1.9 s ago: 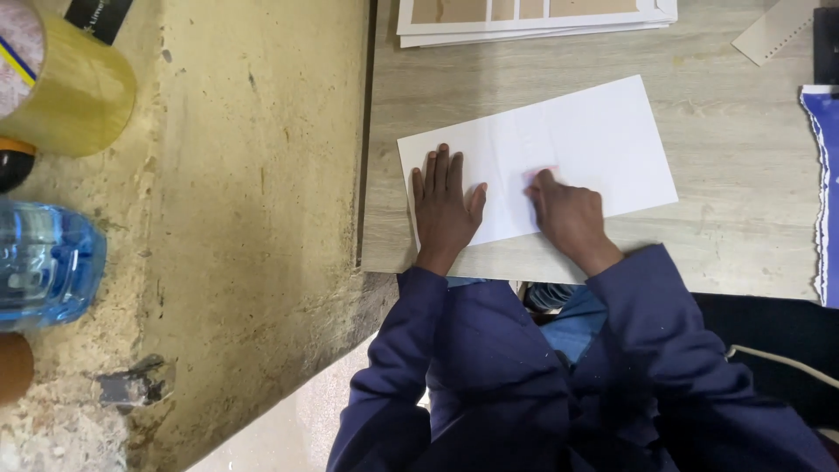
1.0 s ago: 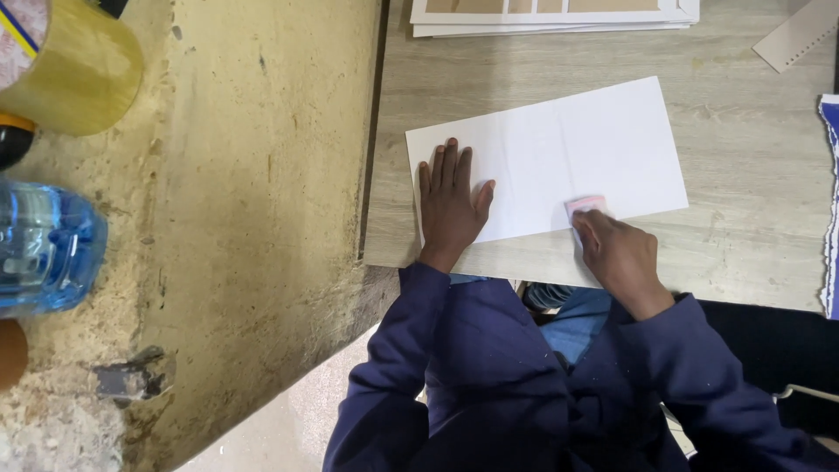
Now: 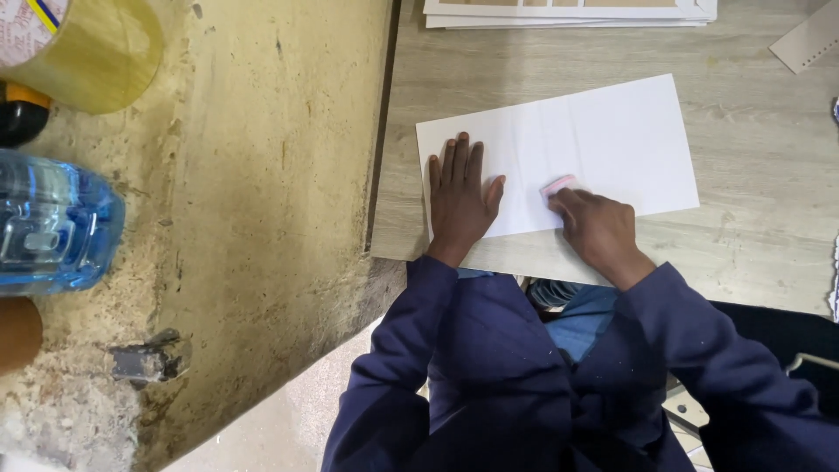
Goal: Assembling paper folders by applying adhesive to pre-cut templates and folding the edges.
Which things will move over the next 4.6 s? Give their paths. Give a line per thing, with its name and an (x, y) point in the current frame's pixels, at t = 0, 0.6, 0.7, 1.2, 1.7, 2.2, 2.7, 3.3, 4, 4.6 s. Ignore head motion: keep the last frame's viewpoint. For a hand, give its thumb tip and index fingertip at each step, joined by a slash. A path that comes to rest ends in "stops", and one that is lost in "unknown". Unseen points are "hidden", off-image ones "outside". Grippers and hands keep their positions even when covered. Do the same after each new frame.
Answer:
small pink and white cloth: (560, 187) (551, 122) (554, 159) (537, 126) (520, 174) (519, 117) (534, 211) (521, 181) (706, 80) (600, 68)
left hand: (503, 178)/(480, 146) (503, 179)/(480, 146) (503, 179)/(481, 149) (482, 175)/(483, 154) (488, 172)/(482, 158) (488, 173)/(483, 159) (489, 176)/(483, 159) (475, 190)/(478, 162) stops
right hand: (562, 209)/(555, 206) (549, 142)/(552, 142) (552, 180)/(556, 181) (532, 136)/(541, 141) (522, 191)/(520, 195) (510, 131)/(521, 142) (532, 230)/(538, 231) (507, 197)/(512, 184) (683, 96)/(691, 89) (579, 87)/(588, 59)

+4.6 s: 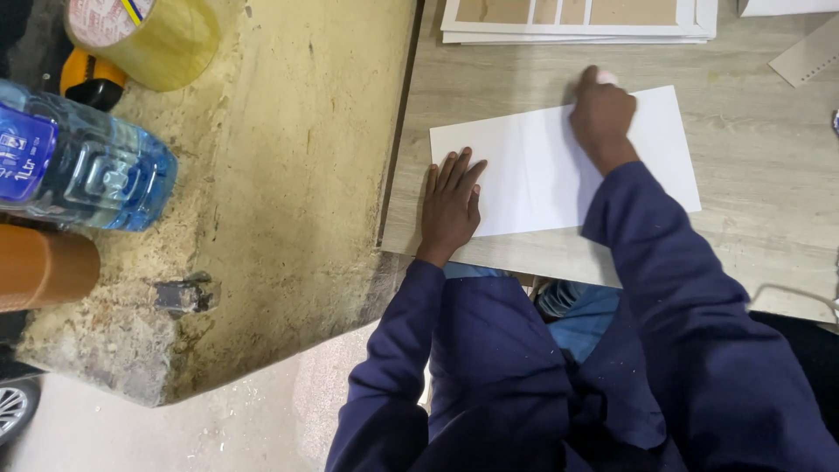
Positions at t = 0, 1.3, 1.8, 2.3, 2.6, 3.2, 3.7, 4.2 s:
small pink and white cloth: (604, 79) (628, 100) (529, 112) (535, 106) (512, 189) (566, 158) (612, 132) (600, 101)
left hand: (477, 187)/(485, 163) (475, 184)/(462, 157) (464, 184)/(458, 163) (466, 181)/(459, 160) (465, 183)/(460, 159) (430, 169)/(431, 155) (470, 185)/(463, 159) (468, 186)/(452, 156)
right hand: (584, 96)/(593, 71) (606, 109)/(619, 97) (521, 121)/(536, 108) (538, 118)/(534, 118) (518, 199)/(510, 197) (446, 223)/(447, 222) (614, 143)/(628, 137) (601, 109)/(614, 99)

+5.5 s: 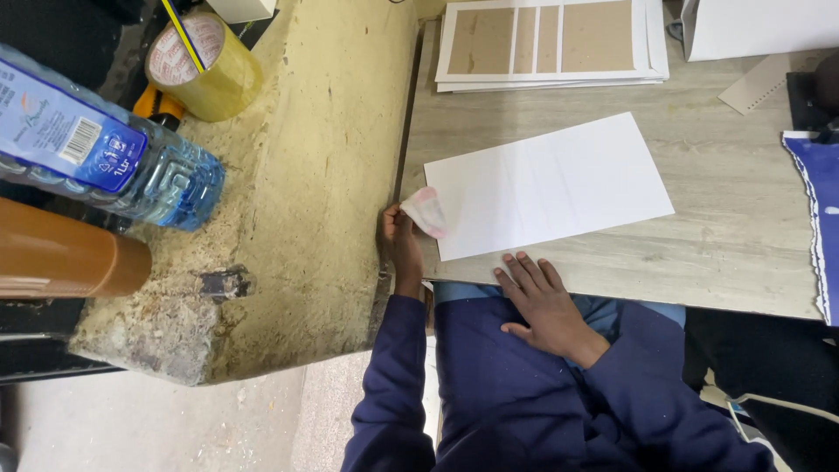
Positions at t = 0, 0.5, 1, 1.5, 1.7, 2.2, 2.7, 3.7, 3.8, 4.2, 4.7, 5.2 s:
white paper-covered folder board: (547, 187) (547, 187) (592, 199) (603, 76) (608, 28) (554, 27) (552, 40) stops
small pink and white cloth: (425, 211) (419, 215) (452, 193) (456, 201) (456, 196) (456, 189) (457, 195) (462, 196) stops
left hand: (407, 211)/(405, 205) (399, 217)/(399, 211) (432, 219)/(434, 224) (455, 218)/(451, 224) (453, 213)/(450, 218) (454, 209)/(450, 216) (454, 212)/(449, 218) (459, 215)/(454, 221) stops
right hand: (500, 327)/(495, 272) (467, 290)/(480, 227) (592, 238)/(578, 228) unknown

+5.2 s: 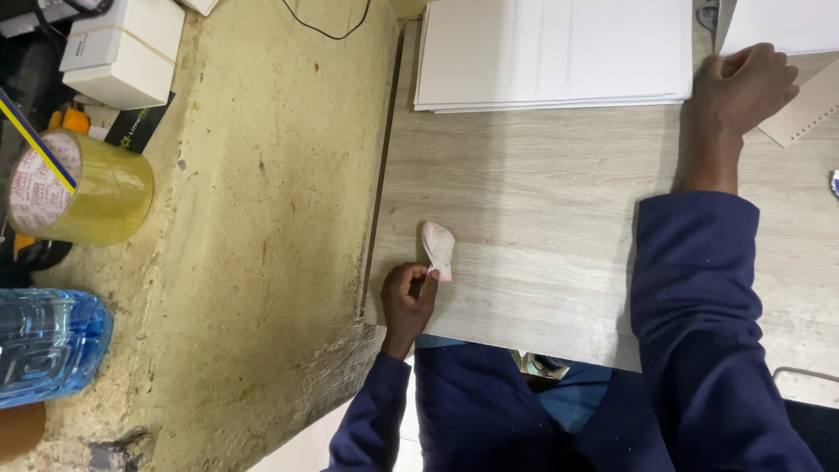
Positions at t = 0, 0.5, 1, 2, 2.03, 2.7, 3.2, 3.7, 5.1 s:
small pink and white cloth: (438, 249) (437, 248) (436, 251) (435, 254) (435, 255) (411, 278) (411, 355) (614, 320) (660, 190)
white folder cover with cardboard panels: (781, 22) (781, 22) (789, 25) (794, 27) (794, 29) (547, 233) (486, 298) (488, 297) (506, 317)
left hand: (436, 273)/(430, 277) (434, 272)/(429, 274) (433, 274)/(428, 278) (434, 276)/(429, 278) (435, 277)/(429, 279) (399, 286)/(401, 287) (397, 365)/(397, 370) (460, 382)/(460, 378) (471, 369)/(447, 344)
right hand: (723, 66)/(726, 72) (731, 64)/(727, 70) (748, 69)/(747, 70) (801, 53)/(787, 42) (791, 55)/(779, 45) (552, 306)/(546, 299) (550, 367)/(567, 317) (621, 337)/(622, 303) (516, 376)/(510, 367)

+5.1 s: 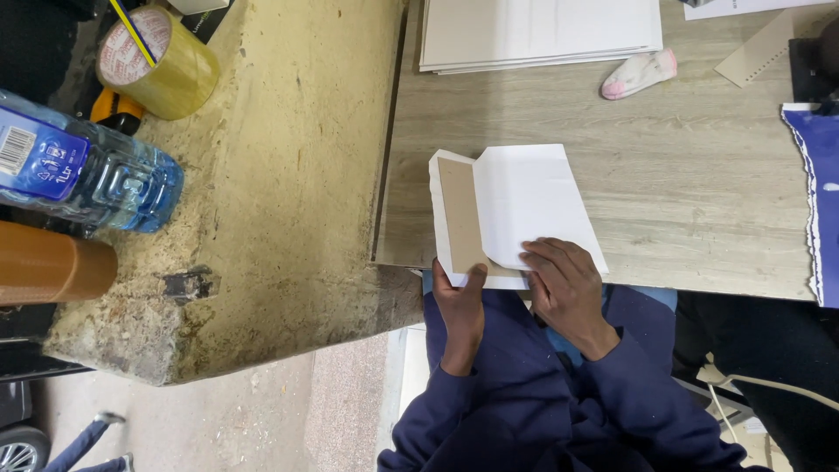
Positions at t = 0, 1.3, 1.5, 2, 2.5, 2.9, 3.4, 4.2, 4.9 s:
white folder cover with cardboard panels: (514, 216) (521, 224) (521, 224) (525, 223) (543, 229) (544, 230) (531, 227) (533, 215) (532, 223)
left hand: (484, 263)/(461, 246) (487, 282)/(468, 259) (487, 283)/(466, 259) (477, 279)/(453, 254) (409, 278)/(401, 249) (424, 195)/(407, 190) (434, 186)/(425, 177) (452, 167)/(459, 159) (513, 167)/(512, 171)
right hand: (525, 263)/(519, 256) (540, 253)/(538, 250) (541, 253)/(539, 249) (582, 247)/(582, 241) (750, 229)/(705, 205) (696, 147)/(655, 171) (632, 172)/(622, 167) (526, 185)/(535, 145) (531, 185)/(538, 163)

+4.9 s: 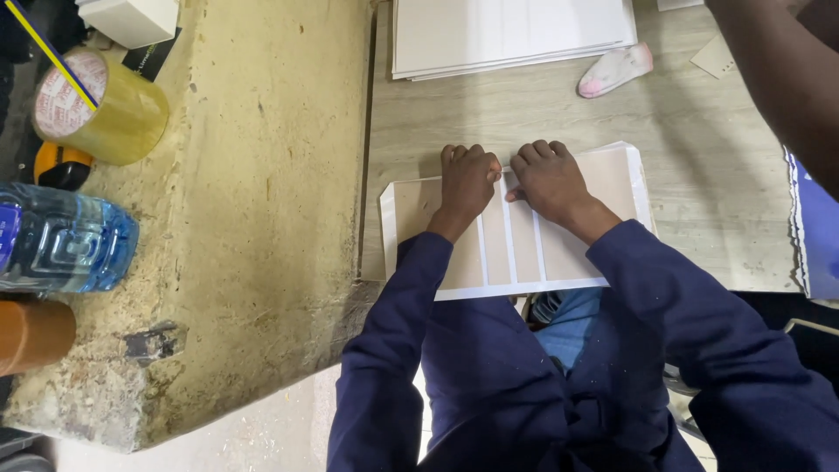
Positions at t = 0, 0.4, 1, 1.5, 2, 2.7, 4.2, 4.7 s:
small pink and white cloth: (615, 69) (615, 69) (615, 69) (615, 69) (615, 69) (615, 69) (608, 70) (596, 160)
left hand: (496, 174)/(495, 177) (497, 196)/(500, 180) (496, 198)/(501, 181) (494, 199)/(500, 187) (469, 194)/(466, 178) (449, 201)/(463, 190) (444, 196)/(441, 189) (449, 196)/(449, 178)
right hand: (515, 192)/(521, 168) (519, 195)/(520, 181) (512, 193)/(509, 175) (512, 192)/(514, 181) (514, 192)/(531, 153) (518, 191)/(536, 182) (591, 96)/(584, 84) (589, 172)/(594, 164)

